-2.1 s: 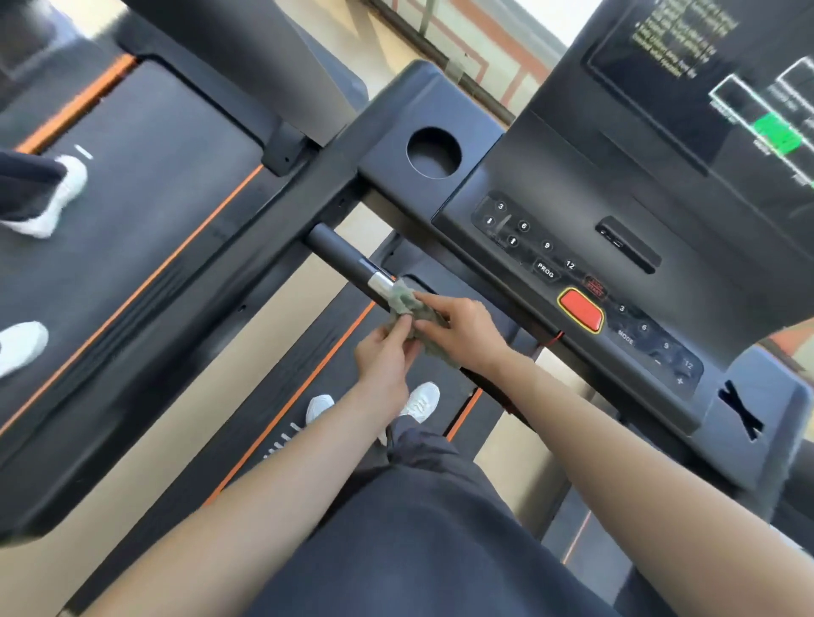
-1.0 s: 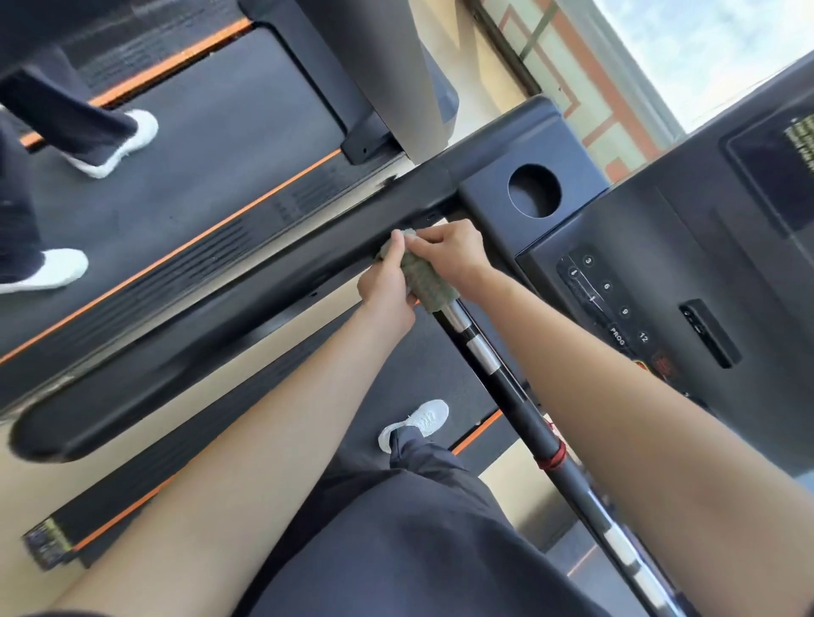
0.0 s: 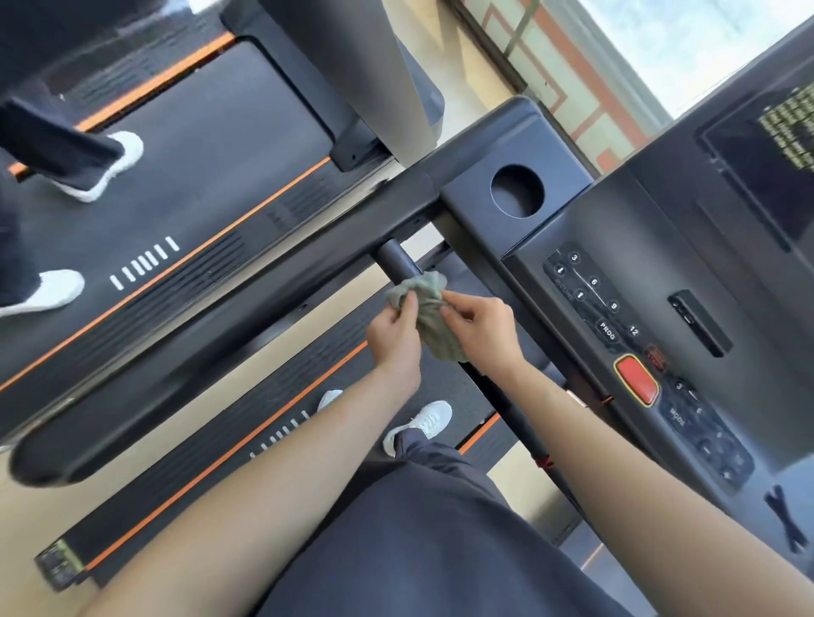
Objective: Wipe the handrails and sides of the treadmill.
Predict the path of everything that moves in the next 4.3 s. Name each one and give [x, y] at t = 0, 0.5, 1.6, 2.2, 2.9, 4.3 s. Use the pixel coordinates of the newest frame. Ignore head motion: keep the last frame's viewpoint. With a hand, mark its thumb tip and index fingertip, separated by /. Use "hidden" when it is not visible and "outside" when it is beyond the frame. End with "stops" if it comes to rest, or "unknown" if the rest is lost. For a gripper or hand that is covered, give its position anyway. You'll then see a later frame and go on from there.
gray-green cleaning cloth: [430, 313] [391, 271] [522, 414] [465, 352] [498, 194] [510, 153]
left hand: [411, 294]/[424, 303] [384, 274]/[398, 270] [510, 419]/[520, 431] [458, 334]/[450, 331] [471, 158]/[473, 142] [419, 213]/[402, 169]
right hand: [445, 312]/[435, 297] [408, 289]/[393, 272] [529, 451]/[535, 424] [476, 379]/[490, 342] [549, 183]/[556, 153] [467, 178]/[484, 138]

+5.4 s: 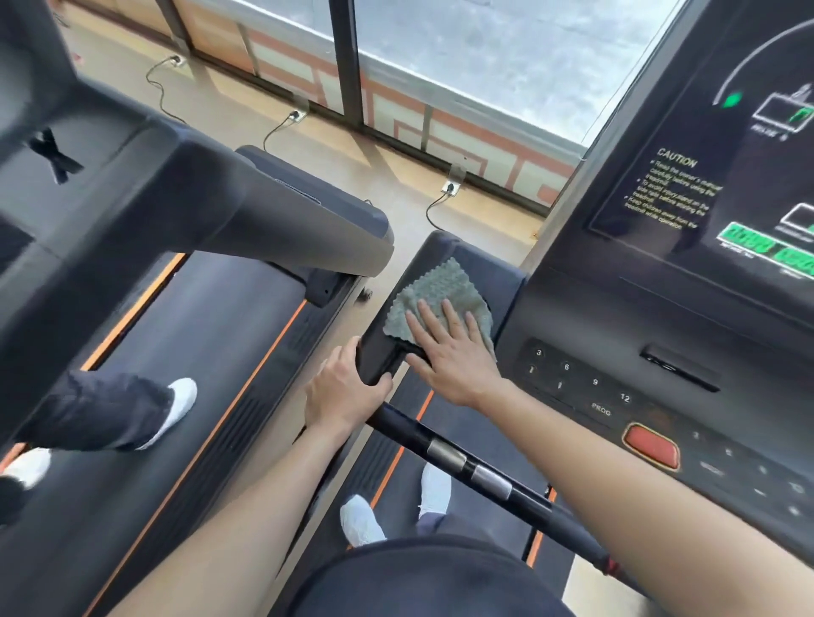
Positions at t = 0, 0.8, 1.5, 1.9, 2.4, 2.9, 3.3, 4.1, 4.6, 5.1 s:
gray-green cleaning cloth: [439, 305] [445, 310] [489, 287] [484, 266] [456, 342] [427, 323] [440, 327] [412, 312] [365, 373] [330, 428]
left hand: [388, 372]/[358, 338] [386, 373]/[359, 340] [385, 372]/[358, 338] [384, 371]/[356, 337] [385, 372]/[356, 339] [386, 372]/[360, 341] [376, 370]/[359, 338] [393, 326]/[391, 301] [344, 392]/[335, 373] [309, 461]/[300, 437]
right hand: [407, 353]/[410, 310] [395, 325]/[421, 290] [461, 318]/[473, 279] [450, 300]/[471, 264] [422, 408]/[433, 357] [410, 376]/[402, 341] [419, 378]/[413, 343] [433, 342]/[417, 324] [395, 392]/[369, 372] [365, 442]/[338, 424]

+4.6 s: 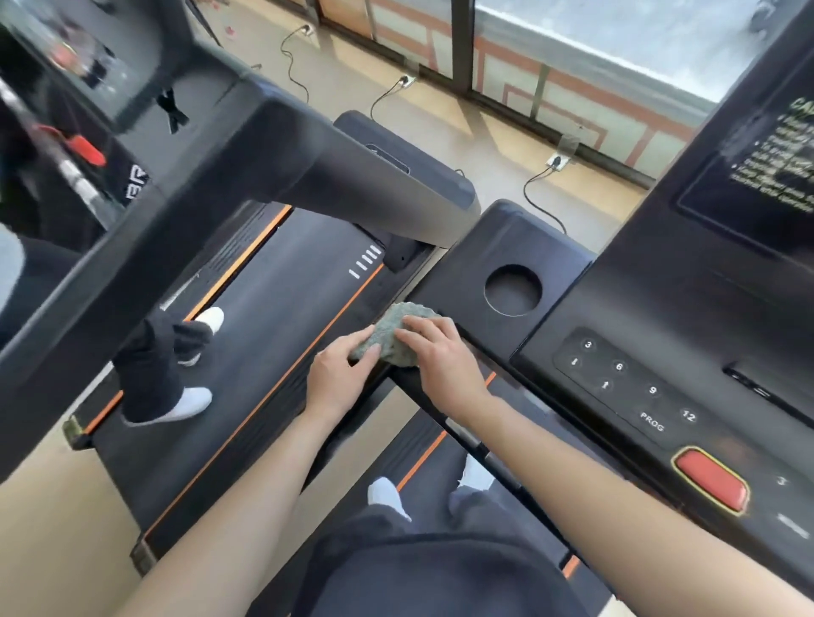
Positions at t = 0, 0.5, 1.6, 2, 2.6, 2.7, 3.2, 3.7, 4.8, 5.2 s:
gray-green cleaning cloth: [398, 333] [357, 377] [205, 544] [156, 595] outside outside [169, 574] [256, 488] [372, 378] [372, 381]
left hand: [375, 348]/[371, 328] [333, 402]/[330, 379] [173, 562]/[177, 548] [145, 611]/[142, 602] [143, 611]/[151, 589] [146, 611]/[154, 588] [156, 592]/[157, 568] [233, 509]/[234, 477] [364, 400]/[373, 366] [360, 407]/[369, 370]
right hand: [424, 357]/[402, 333] [387, 398]/[364, 375] [233, 564]/[216, 541] [180, 604]/[160, 596] outside outside [198, 577]/[186, 562] [288, 501]/[274, 482] [373, 413]/[381, 387] [371, 414]/[386, 385]

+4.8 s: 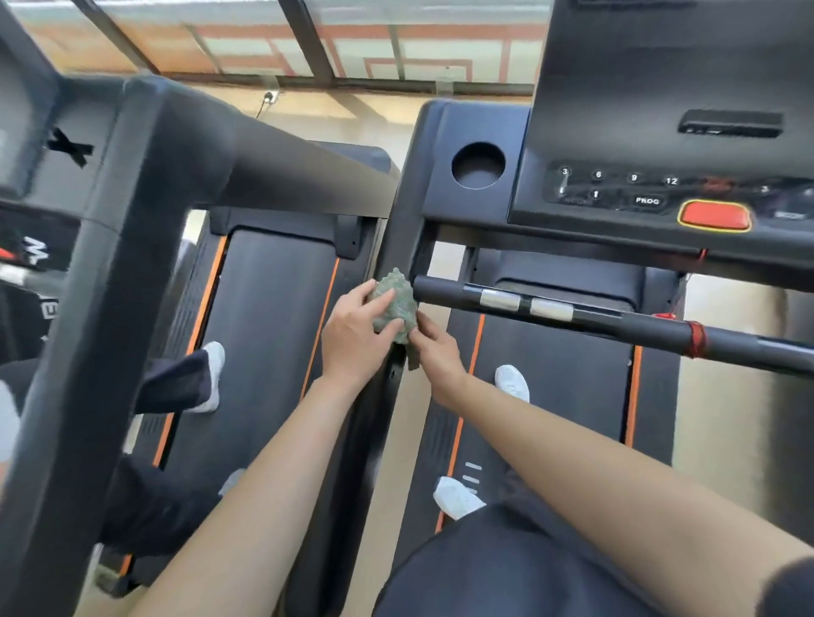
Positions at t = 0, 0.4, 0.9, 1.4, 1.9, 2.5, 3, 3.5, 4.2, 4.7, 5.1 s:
gray-green cleaning cloth: [396, 304] [397, 306] [372, 394] [341, 495] [318, 588] [331, 548] [368, 408] [383, 322] [369, 207] [403, 231] [399, 239]
left hand: [399, 323]/[391, 290] [399, 330]/[390, 294] [371, 421]/[359, 385] [338, 529]/[322, 496] outside/[291, 596] [327, 573]/[309, 547] [361, 419]/[342, 399] [373, 322]/[360, 314] [345, 214]/[342, 213] [397, 288]/[391, 280] [395, 259]/[382, 245]
right hand: [412, 335]/[406, 312] [410, 337]/[410, 309] [391, 414]/[384, 392] [365, 502]/[359, 488] [342, 599]/[334, 592] [355, 544]/[354, 525] [387, 405]/[395, 389] [390, 337]/[401, 298] [400, 187]/[396, 179] [444, 232]/[463, 237] [416, 214]/[419, 212]

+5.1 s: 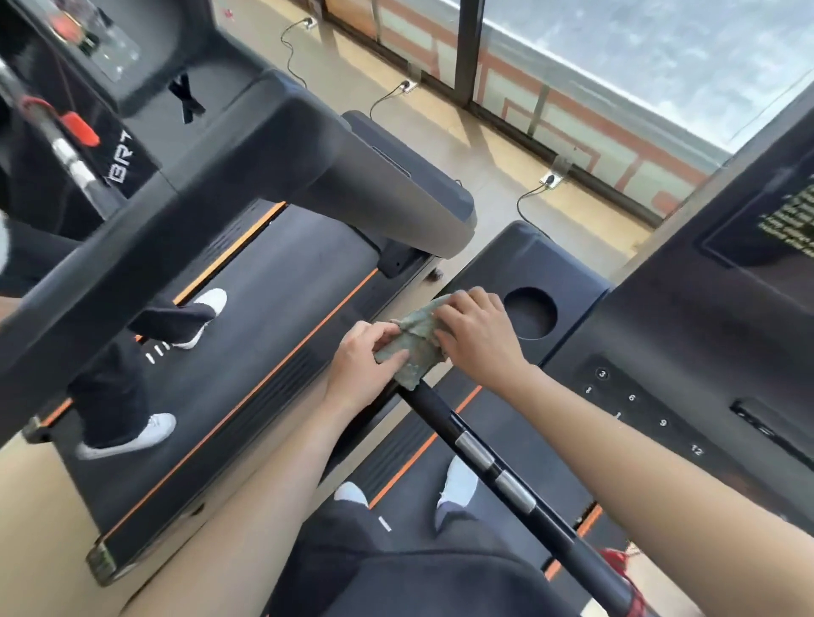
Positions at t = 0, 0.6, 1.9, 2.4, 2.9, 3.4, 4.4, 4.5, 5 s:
gray-green cleaning cloth: [418, 340] [417, 330] [413, 334] [431, 331] [402, 348] [346, 406] [181, 566] [176, 572] [150, 609]
left hand: [405, 355]/[401, 334] [412, 362]/[401, 302] [401, 349]/[394, 330] [415, 356]/[414, 320] [373, 381]/[382, 345] [315, 450]/[323, 402] outside/[144, 588] outside/[140, 597] outside/[111, 611]
right hand: [446, 328]/[450, 327] [430, 353]/[419, 346] [416, 285]/[410, 279] [425, 325]/[423, 310] [400, 343]/[397, 335] [343, 404]/[341, 392] [175, 566]/[187, 540] [165, 576]/[178, 548] outside/[137, 587]

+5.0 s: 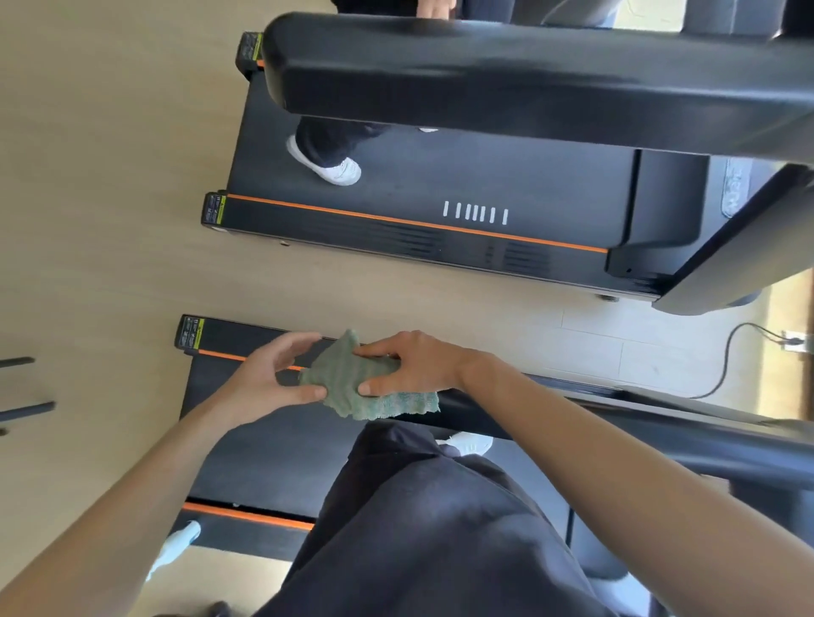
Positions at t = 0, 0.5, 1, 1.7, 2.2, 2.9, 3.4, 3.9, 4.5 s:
gray-green cleaning cloth: [360, 382] [421, 391] [563, 421] [726, 459] [779, 480] [610, 589] [504, 529] [424, 455] [381, 409]
left hand: [327, 397]/[325, 342] [405, 386]/[404, 361] [549, 426]/[541, 391] [725, 478]/[724, 425] [716, 471]/[742, 463] [617, 549]/[621, 582] [498, 477]/[513, 482] [456, 423]/[473, 381] [451, 409]/[468, 373]
right hand: [360, 389]/[355, 350] [438, 399]/[431, 364] [593, 434]/[580, 394] [743, 489]/[773, 433] [771, 525]/[767, 523] [601, 606]/[598, 571] [524, 543]/[511, 528] [436, 463]/[432, 450] [424, 420]/[388, 395]

